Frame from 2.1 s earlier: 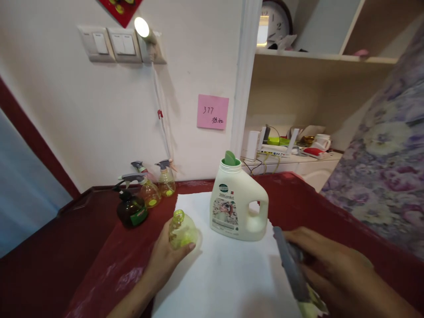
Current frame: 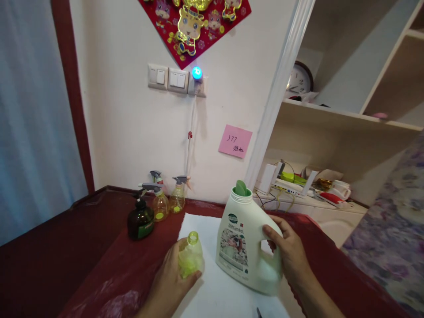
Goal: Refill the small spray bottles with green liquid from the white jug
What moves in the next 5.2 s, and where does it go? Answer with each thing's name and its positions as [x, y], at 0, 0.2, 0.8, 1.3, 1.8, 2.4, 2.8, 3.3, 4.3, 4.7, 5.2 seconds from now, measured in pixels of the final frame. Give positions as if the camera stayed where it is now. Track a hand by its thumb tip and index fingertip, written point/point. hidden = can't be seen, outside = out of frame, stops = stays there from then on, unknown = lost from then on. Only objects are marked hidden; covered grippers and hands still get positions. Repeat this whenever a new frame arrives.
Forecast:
white jug with green spout: [245, 244] [250, 245] [261, 247] [260, 248] [257, 247] [257, 246] [259, 243] [260, 239] [259, 235] stops
left hand: [194, 269]/[186, 240] [193, 271]/[186, 242] [194, 275]/[188, 244] stops
right hand: [264, 224]/[264, 219] [259, 224]/[260, 216] [254, 236]/[252, 220] [251, 238]/[250, 221] [248, 239]/[246, 223] [246, 238]/[244, 221] [248, 238]/[246, 223] [248, 236]/[245, 222] [246, 235]/[243, 219] stops

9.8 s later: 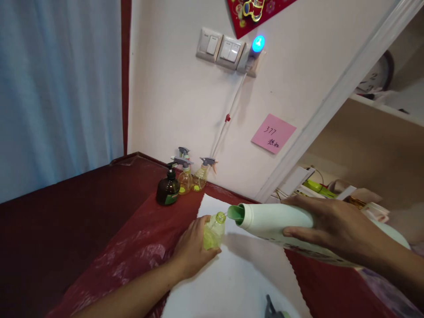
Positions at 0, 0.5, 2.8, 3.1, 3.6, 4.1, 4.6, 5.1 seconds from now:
white jug with green spout: [301, 229] [302, 229] [304, 229] [304, 229] [303, 229] [296, 235] [281, 223] [253, 212]
left hand: [216, 249]/[210, 219] [216, 249]/[210, 219] [216, 248]/[210, 219] [216, 249]/[210, 219] [216, 248]/[210, 219] [216, 246]/[209, 218] [214, 242]/[207, 216] [214, 239]/[204, 212]
right hand: [287, 226]/[283, 211] [287, 226]/[284, 211] [288, 226]/[285, 209] [287, 226]/[285, 210] [287, 226]/[284, 210] [282, 232]/[280, 214] [290, 213]/[292, 203] [278, 207]/[275, 202]

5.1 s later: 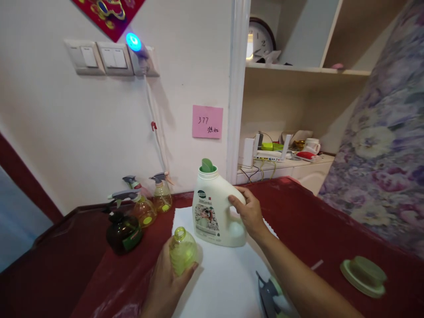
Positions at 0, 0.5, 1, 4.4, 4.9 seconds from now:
grey and pale green trigger spray head: [270, 296] [270, 296] [270, 298] [207, 270] [201, 260]
right hand: [229, 195]/[231, 189] [264, 220]/[259, 206] [287, 300]/[266, 287] [203, 277]/[208, 259] [222, 261]/[225, 238]

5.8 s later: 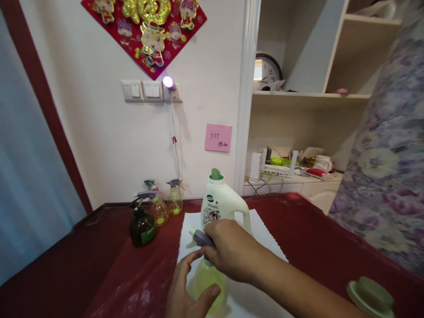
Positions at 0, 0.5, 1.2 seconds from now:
left hand: [213, 278]/[199, 252] [214, 255]/[208, 251] [212, 256]/[211, 248]

